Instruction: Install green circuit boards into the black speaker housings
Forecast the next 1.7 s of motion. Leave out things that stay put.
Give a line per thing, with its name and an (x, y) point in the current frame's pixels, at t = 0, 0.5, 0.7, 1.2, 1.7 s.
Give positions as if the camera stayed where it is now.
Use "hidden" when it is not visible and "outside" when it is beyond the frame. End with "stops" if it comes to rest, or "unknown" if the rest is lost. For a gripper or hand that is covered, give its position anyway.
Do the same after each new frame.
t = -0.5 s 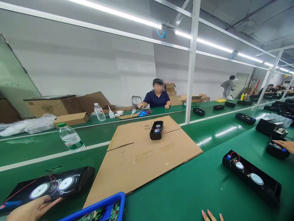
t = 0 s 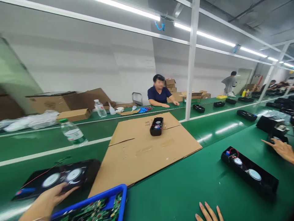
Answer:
black speaker housing: hidden (112, 196) outside outside outside
wired green circuit board: hidden (127, 158) (174, 174) (185, 190) (187, 188)

